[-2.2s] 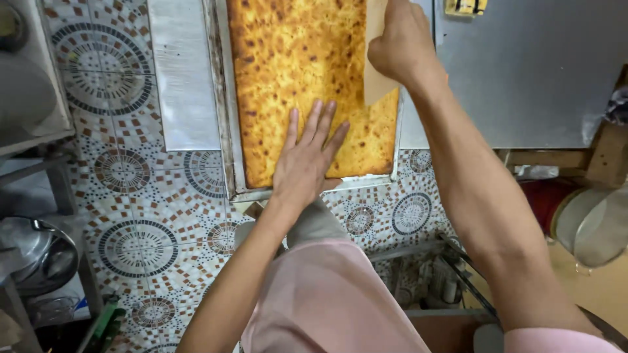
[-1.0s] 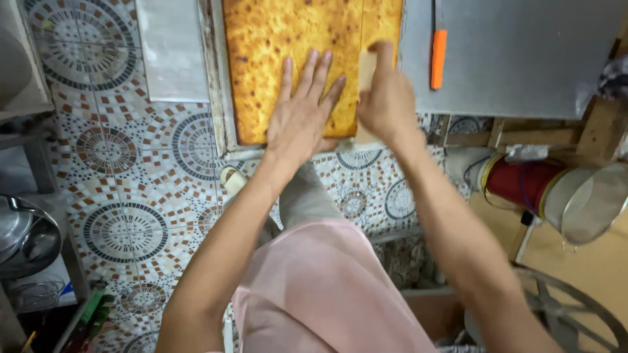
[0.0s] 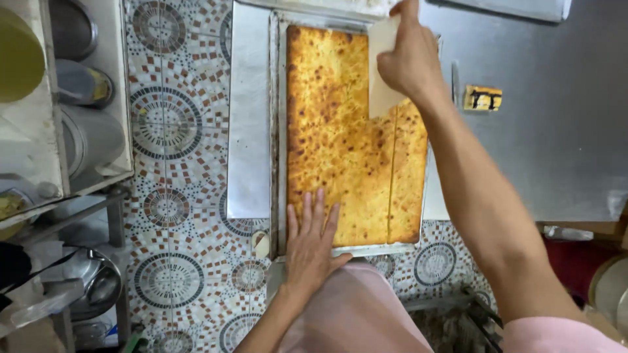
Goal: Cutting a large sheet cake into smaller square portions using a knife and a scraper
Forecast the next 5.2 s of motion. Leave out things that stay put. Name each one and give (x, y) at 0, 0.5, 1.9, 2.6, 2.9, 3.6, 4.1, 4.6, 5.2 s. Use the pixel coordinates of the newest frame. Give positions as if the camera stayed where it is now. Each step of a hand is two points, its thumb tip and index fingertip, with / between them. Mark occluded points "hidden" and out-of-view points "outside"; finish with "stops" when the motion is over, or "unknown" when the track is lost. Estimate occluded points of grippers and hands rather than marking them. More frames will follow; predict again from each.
white plastic scraper: (383, 67) hidden (348, 61) (351, 70) (348, 103) (341, 195) (334, 212) (394, 219) (524, 165)
golden sheet cake in metal tray: (353, 137) (353, 137) (353, 137) (353, 137) (353, 137) (353, 137) (353, 137) (354, 146) (324, 153)
left hand: (354, 258)/(340, 201) (347, 248)/(333, 204) (331, 256)/(303, 205) (326, 247)/(303, 204) (328, 249)/(302, 206) (330, 244)/(301, 209) (323, 244)/(298, 215) (311, 259)/(287, 221) (289, 251)/(301, 255)

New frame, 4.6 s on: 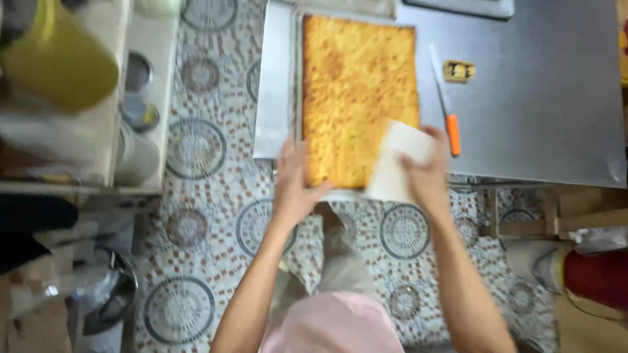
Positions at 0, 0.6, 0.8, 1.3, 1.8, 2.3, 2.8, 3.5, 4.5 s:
white plastic scraper: (399, 162) (518, 134) stops
long knife with orange handle: (446, 100) (446, 100) (456, 85) (511, 80) (474, 113) (444, 97) (450, 70) (470, 100) (520, 109)
golden sheet cake in metal tray: (358, 103) (332, 140) (335, 142) (378, 118) (400, 104) stops
left hand: (326, 187)/(305, 143) (306, 206)/(317, 216) (347, 217)/(349, 217) (441, 187)/(450, 200) (451, 46)/(449, 44) (430, 54)/(436, 41) (433, 52)/(440, 36) (427, 50)/(425, 29) (384, 140)/(362, 95)
right hand: (403, 154)/(427, 125) (485, 136)/(482, 119) (469, 126)/(470, 113) (521, 109)/(515, 101) (468, 151)/(462, 151) (415, 130)/(431, 128) (436, 104)/(448, 90) (449, 118)/(463, 115) (479, 145)/(479, 149)

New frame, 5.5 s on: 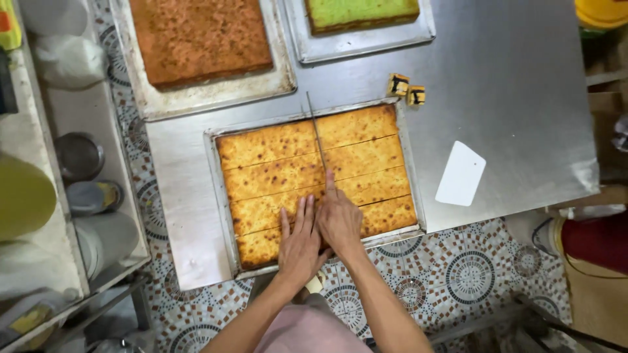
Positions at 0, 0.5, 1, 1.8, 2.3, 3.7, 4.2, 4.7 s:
long knife with orange handle: (320, 152) (322, 150) (321, 152) (321, 151) (321, 151) (333, 207) (340, 239) (348, 270)
right hand: (323, 204)/(327, 170) (322, 202)/(330, 171) (321, 202)/(328, 171) (324, 205)/(329, 172) (324, 204)/(328, 170) (350, 266)/(347, 234) (362, 311)/(353, 270) (374, 341)/(365, 298)

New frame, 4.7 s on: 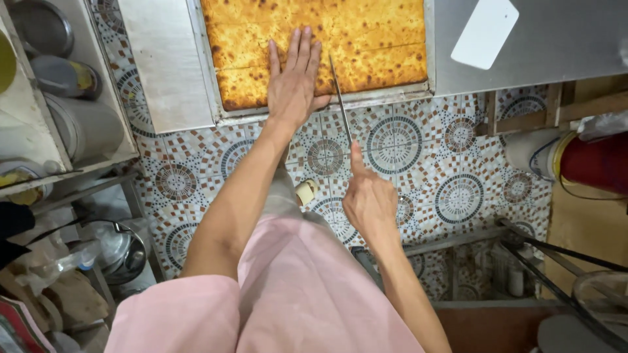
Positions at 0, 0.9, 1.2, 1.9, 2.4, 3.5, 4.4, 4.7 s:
white plastic scraper: (485, 31) (489, 11) outside outside outside (329, 41) (468, 3) (514, 28)
long knife with orange handle: (344, 118) outside stops
left hand: (334, 99)/(320, 39) (335, 95)/(324, 35) (334, 94)/(325, 33) (333, 93)/(315, 28) (334, 95)/(313, 26) (331, 97)/(318, 32) (349, 96)/(343, 33) (426, 90)/(444, 55)
right hand: (365, 187)/(360, 143) (467, 10)/(527, 15) outside outside outside (329, 25)/outside outside (539, 13)/outside

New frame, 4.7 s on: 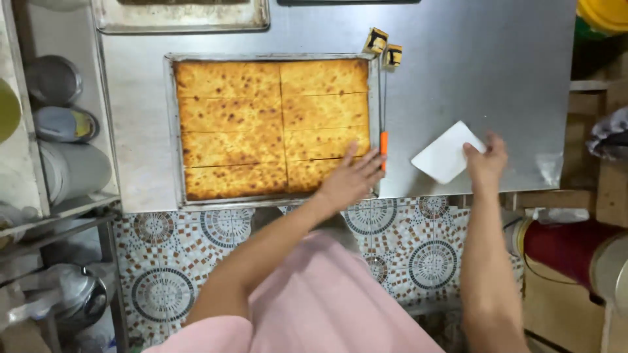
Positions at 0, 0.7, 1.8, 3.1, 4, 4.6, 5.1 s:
long knife with orange handle: (385, 110) (385, 110) (417, 107) (304, 92) stops
left hand: (369, 199)/(383, 174) (307, 177)/(288, 121) (329, 196)/(326, 147) (311, 40)/(328, 49) (325, 59)/(321, 60) (323, 52)/(318, 63) (317, 10)/(329, 16)
right hand: (465, 144)/(486, 134) (355, 129)/(383, 92) (393, 152)/(392, 146) (309, 139)/(313, 103) (309, 140)/(313, 104) (309, 140)/(312, 103) (305, 137)/(312, 105)

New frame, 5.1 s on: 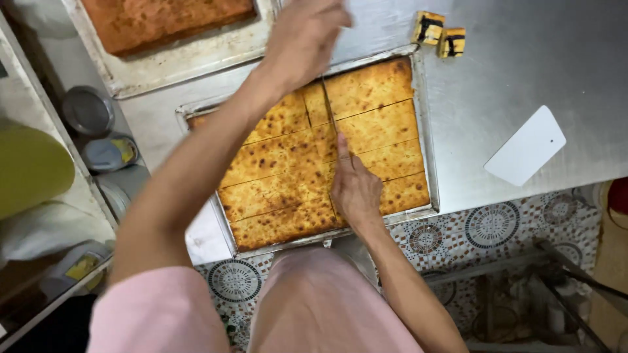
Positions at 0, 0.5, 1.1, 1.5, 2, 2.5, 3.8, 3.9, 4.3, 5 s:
long knife with orange handle: (331, 114) (330, 108) (327, 110) (333, 135) (340, 169) (349, 196) (386, 237) (385, 186) (369, 75) (367, 76)
left hand: (335, 31)/(352, 35) (325, 98)/(315, 78) (348, 235)/(331, 193) (348, 225)/(333, 192) (344, 222)/(336, 193) (352, 222)/(336, 191) (357, 232)/(338, 196) (363, 234)/(346, 191) (390, 220)/(378, 173) (387, 212)/(377, 169)
right hand: (342, 168)/(345, 136) (338, 165)/(345, 136) (335, 169)/(336, 135) (341, 190)/(343, 159) (350, 220)/(352, 192) (358, 243)/(362, 217) (386, 283)/(392, 258) (386, 237)/(391, 209) (373, 141)/(377, 106) (373, 141)/(376, 107)

